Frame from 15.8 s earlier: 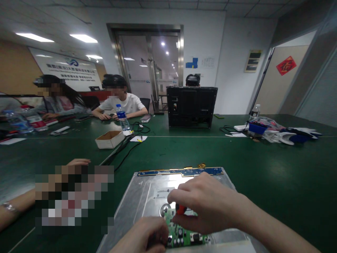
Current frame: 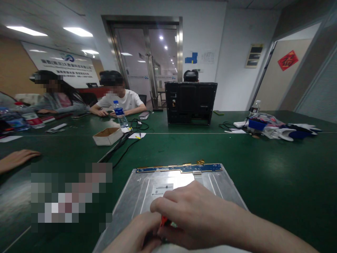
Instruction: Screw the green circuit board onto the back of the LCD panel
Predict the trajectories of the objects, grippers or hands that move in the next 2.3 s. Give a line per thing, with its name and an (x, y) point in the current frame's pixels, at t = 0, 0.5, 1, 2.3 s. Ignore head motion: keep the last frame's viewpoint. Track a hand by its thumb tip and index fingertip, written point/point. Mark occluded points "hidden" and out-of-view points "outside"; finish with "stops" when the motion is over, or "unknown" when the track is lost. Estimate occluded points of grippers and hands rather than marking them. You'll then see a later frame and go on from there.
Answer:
right hand: (159, 236)/(160, 221) (159, 233)/(159, 214) (165, 230)/(158, 212) (160, 243)/(161, 220)

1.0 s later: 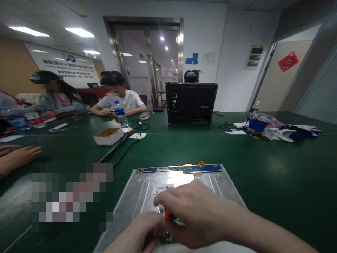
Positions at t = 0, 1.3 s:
right hand: (166, 229)/(158, 211) (161, 242)/(161, 219)

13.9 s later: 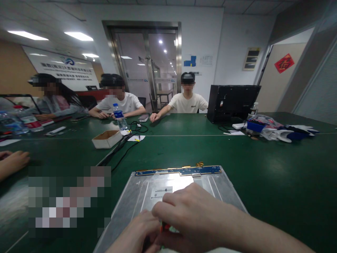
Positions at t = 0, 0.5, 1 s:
right hand: (158, 243)/(163, 226) (165, 239)/(161, 226) (152, 250)/(166, 222)

